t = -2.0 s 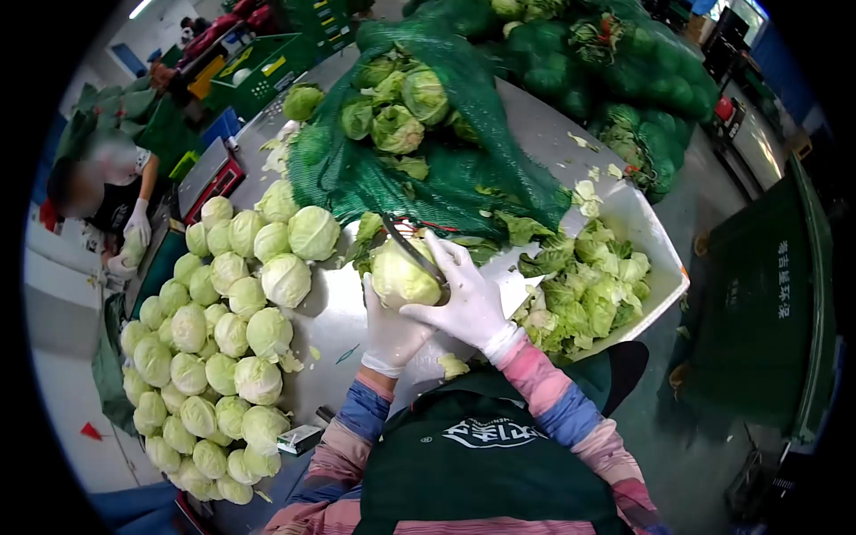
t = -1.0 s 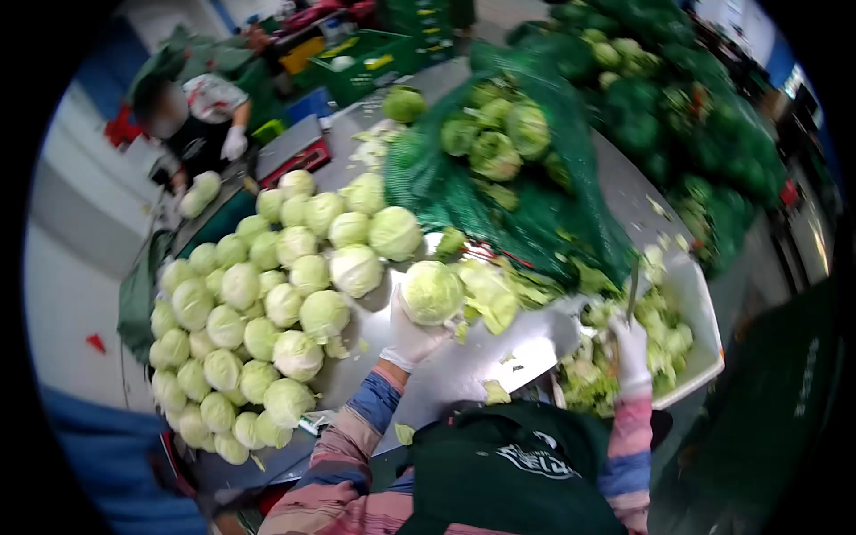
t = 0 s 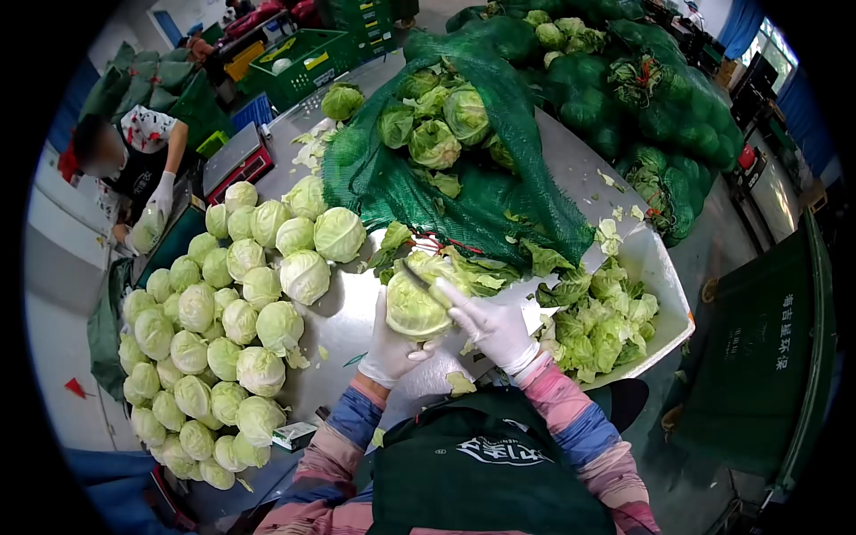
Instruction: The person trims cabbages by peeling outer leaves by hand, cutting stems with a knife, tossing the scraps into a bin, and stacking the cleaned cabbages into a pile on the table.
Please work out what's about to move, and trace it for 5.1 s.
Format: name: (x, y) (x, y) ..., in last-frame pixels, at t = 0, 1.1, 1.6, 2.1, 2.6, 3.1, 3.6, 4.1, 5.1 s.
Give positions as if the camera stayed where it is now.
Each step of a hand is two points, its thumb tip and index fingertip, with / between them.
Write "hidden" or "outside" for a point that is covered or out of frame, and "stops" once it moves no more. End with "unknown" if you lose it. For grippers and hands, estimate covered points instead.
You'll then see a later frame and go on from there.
knife: (423, 284) (505, 330) (520, 299) (513, 283) (537, 299) (554, 312) (532, 314) (554, 312) (557, 312)
pale peeled cabbage: (419, 302) (243, 264) stops
large green cabbage: (435, 144) (435, 144) (437, 145) (437, 181) (503, 300) (517, 309) (519, 306) (513, 306) (498, 303)
left hand: (377, 289)/(434, 289) (333, 190)/(335, 189) (450, 136)/(413, 128) (426, 174)/(426, 179) (516, 323)/(478, 282) (520, 334)/(489, 277) (528, 323)/(492, 273) (517, 325)/(485, 283) (491, 316)/(471, 281)
right hand: (449, 322)/(447, 281) (506, 301)/(504, 304) (509, 304)/(519, 289) (511, 297)/(516, 283) (530, 308)/(537, 303) (555, 341)/(561, 336) (532, 341)/(538, 339) (549, 320)/(551, 321) (548, 315)/(550, 317)

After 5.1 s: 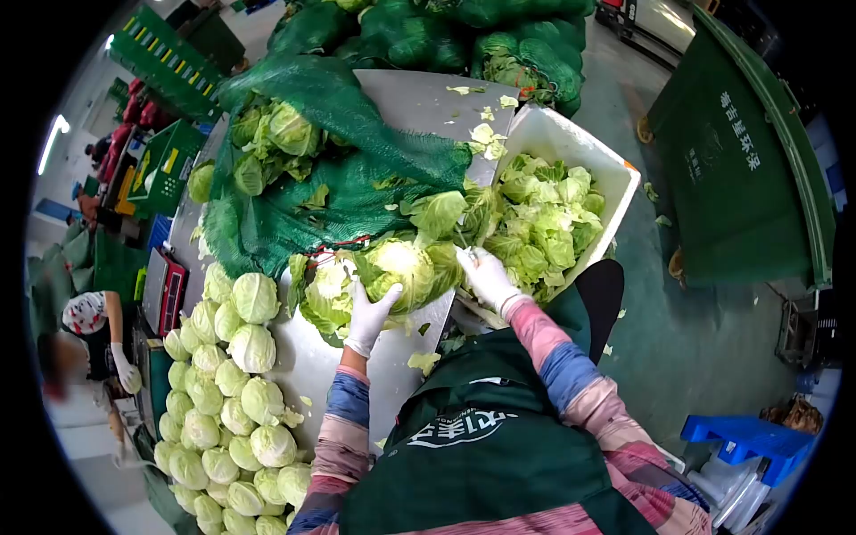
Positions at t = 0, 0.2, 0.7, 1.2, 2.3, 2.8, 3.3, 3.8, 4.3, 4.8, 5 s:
knife: (467, 246) (432, 248) (419, 250) (455, 210) (423, 254) (452, 248) (396, 254) (413, 272) (376, 284) (444, 240) (395, 275)
large green cabbage: (401, 274) (398, 283) (390, 293) (367, 302) (392, 307) (387, 306) (385, 305) (380, 293) (379, 293) (387, 288) (389, 285)
left hand: (400, 291)/(370, 269) (401, 305)/(366, 276) (391, 301)/(360, 287) (366, 309)/(351, 304) (401, 326)/(353, 289) (405, 325)/(359, 285) (400, 324)/(354, 289) (405, 311)/(356, 280) (415, 309)/(361, 276) (412, 313)/(357, 272) (419, 312)/(368, 266)
right hand: (457, 256)/(465, 254) (425, 275)/(428, 251) (413, 260)/(427, 255) (461, 241)/(469, 233) (420, 270)/(430, 230) (446, 262)/(453, 255) (407, 272)/(418, 260) (404, 281)/(417, 245) (392, 283)/(390, 249) (431, 267)/(437, 232) (413, 291)/(420, 254)

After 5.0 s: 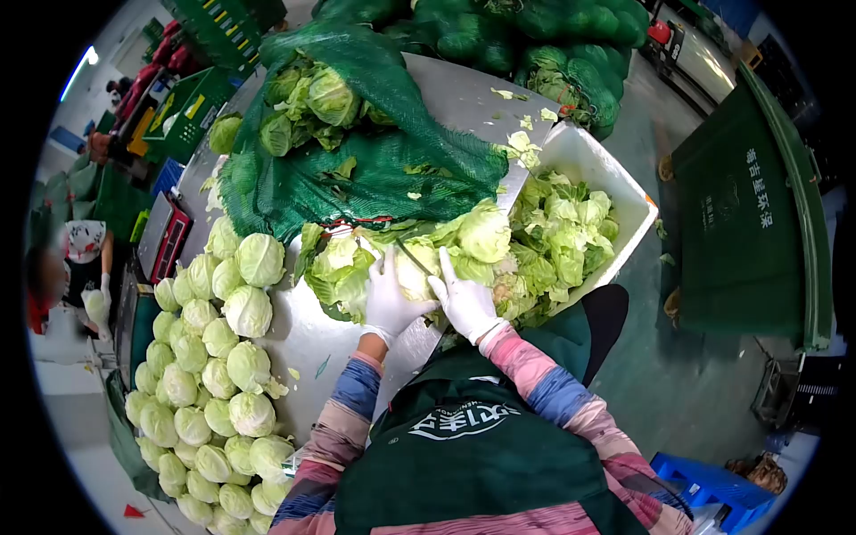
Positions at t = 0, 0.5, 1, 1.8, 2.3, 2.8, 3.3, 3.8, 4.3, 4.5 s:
knife: (417, 262) (476, 232) (395, 263) (459, 242) (451, 229) (466, 236) (396, 263) (484, 199) (414, 270) (415, 264)
large green cabbage: (416, 270) (416, 278) (403, 272) (378, 283) (397, 280) (410, 280) (405, 269) (392, 277) (368, 286) (348, 297)
left hand: (433, 303)/(390, 248) (436, 305)/(386, 263) (426, 301)/(372, 261) (357, 291)/(378, 285) (370, 284)/(406, 280) (386, 279)/(417, 292) (375, 261)/(418, 257) (357, 280)/(407, 290) (331, 301)/(374, 283) (375, 323)/(354, 285)
right hand: (432, 281)/(445, 245) (479, 234)/(480, 235) (409, 281)/(440, 249) (456, 253)/(488, 219) (449, 262)/(471, 233) (456, 263)/(457, 253) (405, 294)/(425, 242) (482, 227)/(489, 212) (407, 283)/(405, 270) (397, 285)/(392, 260)

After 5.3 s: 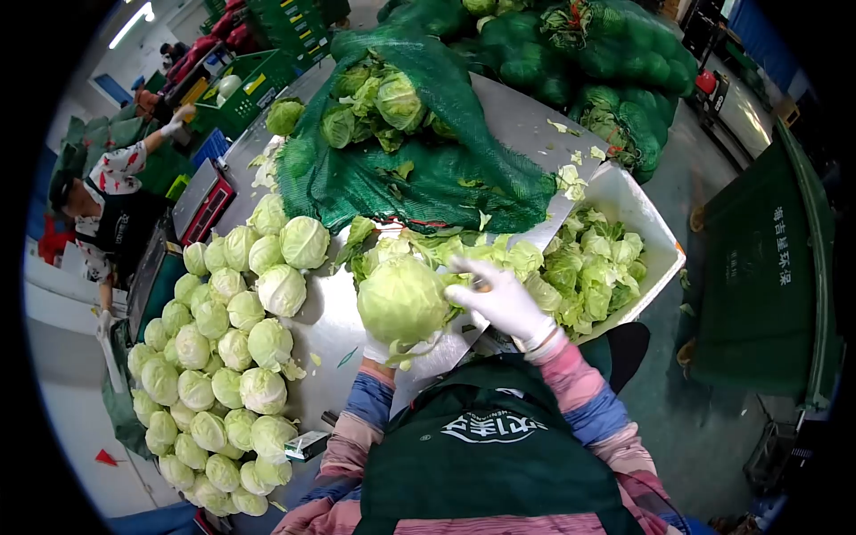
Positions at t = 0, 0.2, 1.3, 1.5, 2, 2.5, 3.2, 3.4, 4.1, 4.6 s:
knife: (468, 267) (459, 247) (507, 235) (430, 235) (507, 295) (478, 304) (444, 306) (453, 289) (494, 217) (508, 317)
large green cabbage: (403, 302) (402, 299) (395, 257) (399, 271) (181, 293) (193, 281) (210, 307) (259, 277) (323, 278) (209, 311)
left hand: (400, 309)/(398, 282) (369, 292)/(391, 275) (356, 267)/(401, 246) (348, 271)/(389, 255) (176, 283)/(166, 305) (189, 272)/(175, 271) (226, 312)/(195, 302) (278, 293)/(240, 272) (345, 303)/(297, 263) (237, 295)/(208, 280)
right hand: (451, 293)/(455, 264) (443, 291)/(447, 280) (490, 279)/(502, 235) (438, 270)/(444, 252) (501, 303)/(503, 303) (466, 312)/(469, 311) (427, 311)/(431, 306) (350, 300)/(351, 260) (509, 198)/(490, 193) (513, 248)/(509, 252)

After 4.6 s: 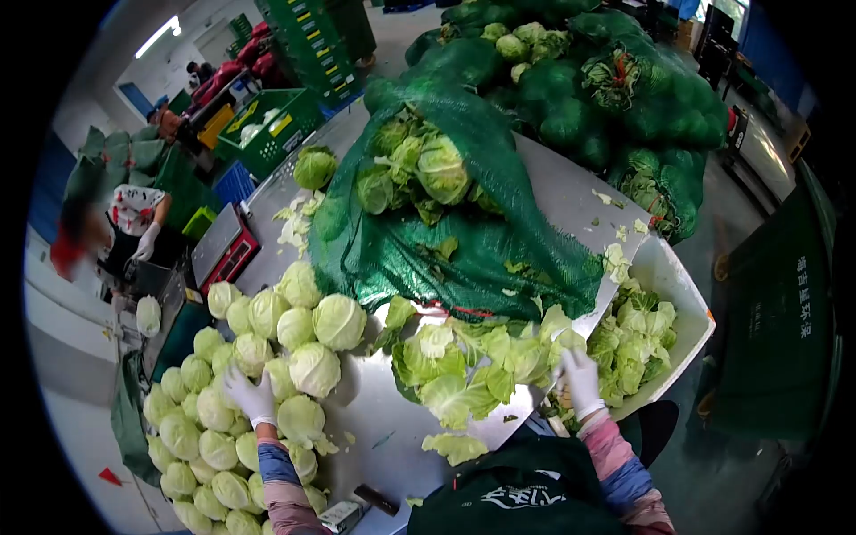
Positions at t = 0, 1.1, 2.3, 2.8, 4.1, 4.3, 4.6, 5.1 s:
knife: (554, 417) hidden hidden hidden (599, 318) (588, 337) (569, 317) (543, 354)
small green cabbage: hidden hidden (517, 263) (517, 263) (619, 360) (592, 375) (573, 383) (543, 372)
green mesh sack of cabbages: (441, 214) (470, 198) (514, 249) (461, 259) (489, 264) stops
left hand: (266, 373)/(234, 356) (365, 212)/(362, 212) (395, 220)/(391, 214) (230, 195)/(245, 203) (566, 372)/(551, 314) (553, 387)/(550, 336) (530, 391)/(532, 343) (518, 377)/(497, 336)
right hand: (564, 350)/(559, 351) (582, 226)/(596, 204) (585, 298)/(585, 285) (545, 323)/(554, 308) (579, 344)/(598, 317) (570, 346)/(575, 342) (576, 345)/(582, 340) (549, 376)/(555, 369)

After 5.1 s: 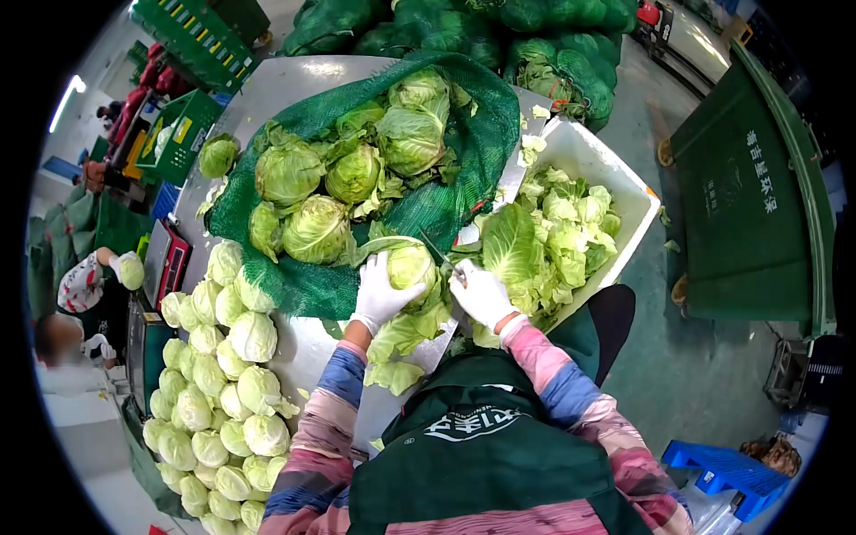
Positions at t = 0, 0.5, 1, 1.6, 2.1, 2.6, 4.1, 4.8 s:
knife: (441, 258) (437, 270) (456, 260) (512, 246) (464, 255) (473, 262) (447, 260) (445, 268)
small green cabbage: (409, 270) (403, 266) (418, 289) (445, 286) (449, 292) (454, 295) (453, 291) (463, 298)
left hand: (421, 288)/(389, 251) (422, 288)/(388, 254) (440, 305)/(396, 266) (451, 308)/(415, 259) (445, 313)/(421, 261) (446, 314)/(414, 269) (460, 305)/(417, 266) (456, 312)/(428, 266)
right hand: (453, 279)/(460, 271) (439, 287)/(448, 288) (457, 282)/(453, 244) (500, 255)/(514, 233) (465, 262)/(469, 257) (467, 275)/(477, 269) (461, 270)/(461, 247) (464, 285)/(464, 253)

